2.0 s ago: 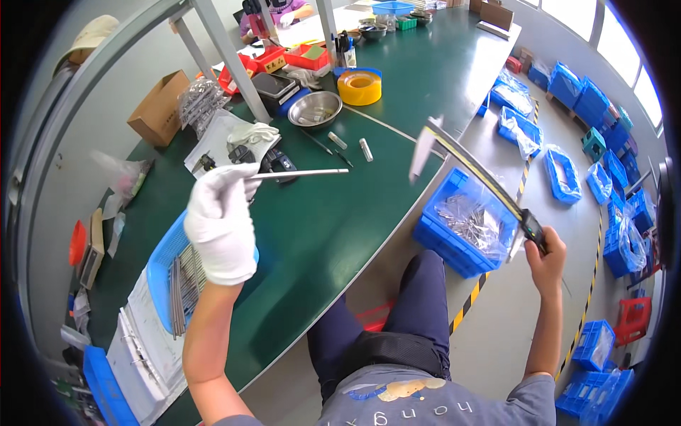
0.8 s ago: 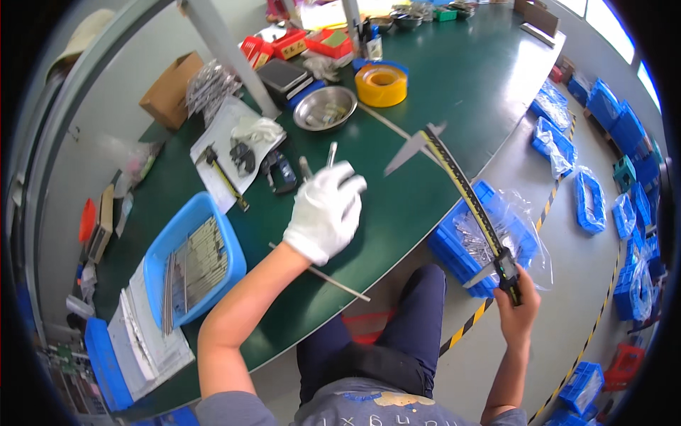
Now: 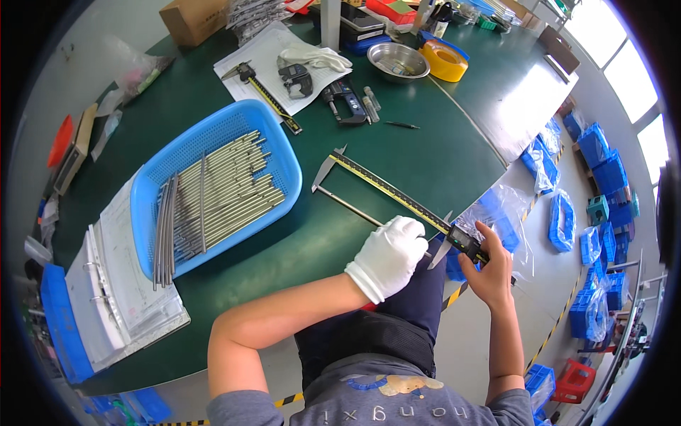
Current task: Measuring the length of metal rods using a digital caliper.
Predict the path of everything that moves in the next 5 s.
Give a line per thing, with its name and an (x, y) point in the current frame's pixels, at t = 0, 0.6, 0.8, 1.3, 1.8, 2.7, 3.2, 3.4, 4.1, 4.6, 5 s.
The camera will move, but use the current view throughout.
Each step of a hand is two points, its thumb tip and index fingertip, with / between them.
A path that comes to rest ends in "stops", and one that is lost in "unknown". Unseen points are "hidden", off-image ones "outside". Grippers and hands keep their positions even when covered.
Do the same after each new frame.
long digital caliper: (410, 202) (403, 205) (402, 205) (402, 206) (400, 210) (398, 218) (402, 221) (401, 222) (405, 223) (420, 230) (404, 212)
metal rod: (375, 222) (373, 223) (372, 224) (372, 225) (370, 229) (372, 230) (374, 231) (373, 232) (423, 211) (408, 100) (392, 108)
left hand: (415, 250)/(419, 245) (424, 246)/(420, 239) (422, 245)/(418, 239) (418, 252)/(419, 244) (421, 253)/(419, 247) (396, 256)/(406, 253) (394, 257)/(402, 252) (393, 257)/(402, 252) (418, 265)/(447, 251) (425, 117)/(423, 118) (200, 159)/(200, 156)
right hand: (465, 258)/(479, 222) (462, 267)/(473, 237) (462, 271)/(474, 249) (470, 274)/(477, 230) (472, 277)/(477, 235) (448, 269)/(465, 262) (445, 271)/(465, 267) (444, 272)/(464, 269) (454, 284)/(466, 273) (458, 281)/(469, 266) (465, 272)/(475, 257)

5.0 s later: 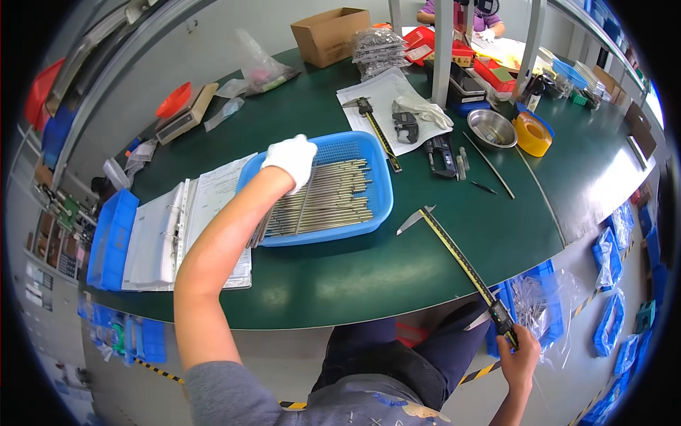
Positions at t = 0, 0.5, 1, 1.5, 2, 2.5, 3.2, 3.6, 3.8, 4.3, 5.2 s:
long digital caliper: (468, 269) (480, 273) (493, 284) (486, 285) (483, 284) (478, 287) (471, 288) (467, 289) (462, 286) stops
metal rod: (304, 199) (400, 253) (456, 301) (454, 287) (454, 285) (453, 285) (462, 289) (457, 289) (449, 285) (436, 283) (436, 282)
left hand: (314, 165)/(314, 162) (396, 247)/(406, 235) (457, 300)/(460, 291) (452, 289)/(453, 287) (451, 289)/(451, 287) (443, 287)/(452, 282) (442, 283)/(450, 277) (438, 300)/(454, 298) (438, 303)/(456, 301) (443, 313)/(456, 307) (441, 313)/(451, 307)
right hand: (500, 341)/(514, 329) (504, 347)/(518, 336) (510, 364)/(526, 352) (504, 367)/(519, 356) (504, 367)/(518, 355) (503, 362)/(517, 352) (490, 356)/(509, 354) (482, 352)/(499, 359) (478, 349)/(495, 355) (487, 360)/(502, 350) (492, 360)/(506, 351)

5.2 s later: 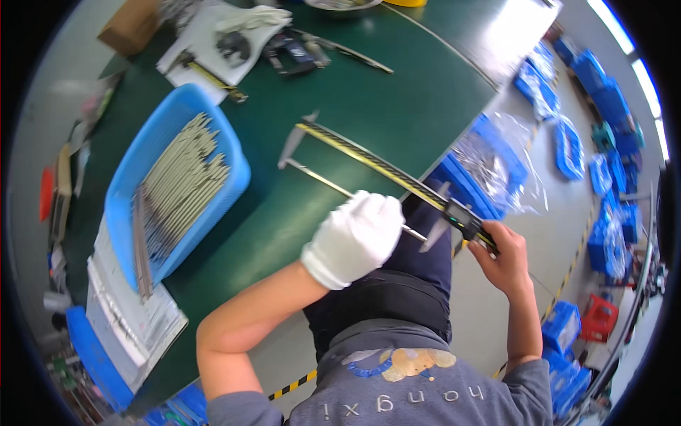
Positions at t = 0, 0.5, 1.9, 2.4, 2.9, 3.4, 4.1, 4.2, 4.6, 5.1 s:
long digital caliper: (394, 176) (392, 183) (402, 165) (396, 156) (397, 156) (392, 163) (394, 165) (394, 165) (395, 167) (386, 175)
metal rod: (356, 199) (354, 203) (373, 231) (147, 237) hidden hidden hidden hidden hidden hidden
metal rod: hidden hidden hidden hidden hidden (171, 177) (357, 197) (361, 192) (357, 195) (346, 194)
left hand: (384, 228)/(390, 216) (374, 227)/(392, 214) (382, 278)/(392, 262) (146, 256)/(157, 247) (172, 211)/(174, 211) (187, 167)/(185, 161) (412, 239)/(409, 239) (411, 235)/(409, 235) (409, 231)/(405, 234) (397, 226)/(396, 221)
right hand: (473, 244)/(483, 228) (460, 247)/(478, 237) (474, 235)/(480, 218) (475, 225)/(481, 208) (476, 225)/(484, 208) (465, 228)/(475, 211) (466, 233)/(476, 214) (466, 233)/(476, 214) (469, 235)/(479, 217) (460, 241)/(471, 221)

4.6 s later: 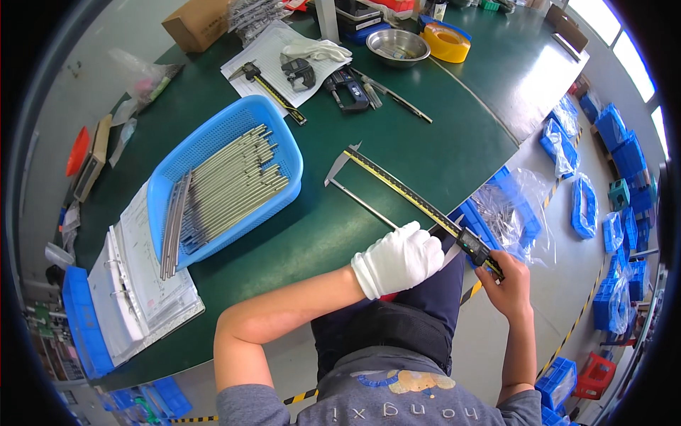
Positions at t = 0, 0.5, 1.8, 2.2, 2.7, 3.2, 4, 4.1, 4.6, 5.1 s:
metal rod: (387, 222) (379, 219) (384, 222) (383, 221) (176, 217) hidden hidden hidden hidden hidden
metal rod: hidden hidden hidden hidden hidden hidden (220, 171) (328, 205) (392, 223) (388, 218)
left hand: (428, 260)/(424, 261) (418, 254)/(418, 250) (407, 248)/(424, 242) (410, 260)/(419, 251) (173, 235)/(182, 227) (256, 187)/(254, 181) (231, 186)/(236, 173) (327, 220)/(349, 198) (403, 244)/(416, 233) (402, 240)/(410, 230)
right hand: (479, 272)/(490, 257) (471, 275)/(483, 259) (458, 281)/(478, 266) (468, 272)/(479, 258) (483, 263)/(491, 248) (482, 265)/(491, 250) (471, 266)/(482, 250) (473, 267)/(484, 249) (476, 268)/(486, 251) (478, 271)/(488, 254)

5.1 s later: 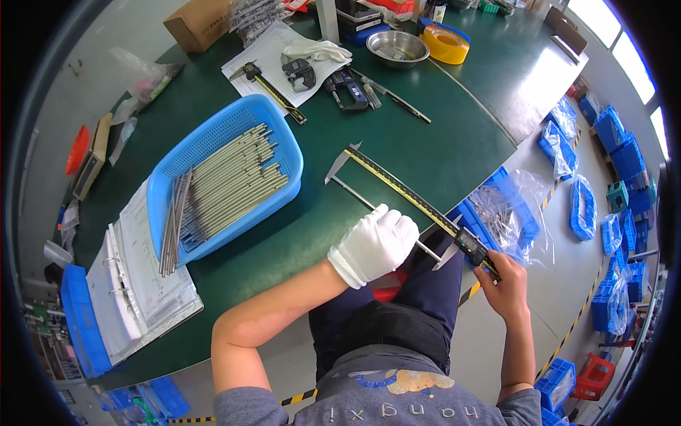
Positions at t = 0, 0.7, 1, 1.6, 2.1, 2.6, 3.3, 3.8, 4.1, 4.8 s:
long digital caliper: (418, 203) (410, 201) (410, 204) (409, 204) (409, 205) (406, 211) (407, 203) (417, 196) (415, 198) (412, 206)
metal rod: (386, 218) (380, 212) (378, 213) (377, 217) (374, 217) (368, 221) (371, 225) (180, 216) (173, 222) hidden
left hand: (400, 240)/(408, 230) (402, 231)/(403, 216) (399, 214)/(399, 202) (382, 231)/(394, 227) (378, 230)/(391, 227) (373, 232)/(385, 226) (406, 256)/(406, 249) (206, 248)/(210, 233) (152, 247)/(150, 241) (230, 152)/(229, 153)
right hand: (476, 272)/(486, 255) (469, 269)/(479, 252) (465, 268)/(476, 251) (467, 272)/(478, 256) (466, 274)/(478, 256) (458, 277)/(474, 265) (468, 274)/(477, 259) (480, 268)/(487, 253) (478, 269)/(486, 254) (468, 272)/(479, 257)

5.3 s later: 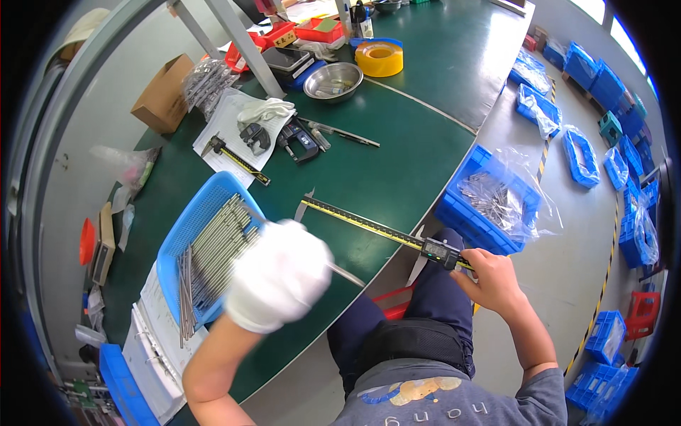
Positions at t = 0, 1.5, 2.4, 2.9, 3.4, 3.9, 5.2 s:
long digital caliper: (383, 231) (386, 229) (383, 239) (377, 239) (370, 249) (369, 277) (368, 245)
metal rod: (301, 245) (351, 258) (347, 261) (346, 262) (345, 270) (348, 291) (343, 287)
left hand: (308, 259)/(313, 252) (373, 276)/(376, 270) (351, 277)/(370, 267) (361, 279)/(371, 265) (358, 291)/(366, 267) (363, 304)/(371, 283) (348, 298)/(348, 293)
right hand: (452, 277)/(462, 257) (463, 278)/(471, 261) (449, 287)/(465, 272) (448, 284)/(465, 273) (458, 270)/(465, 249) (468, 274)/(473, 254) (459, 260)/(459, 230)

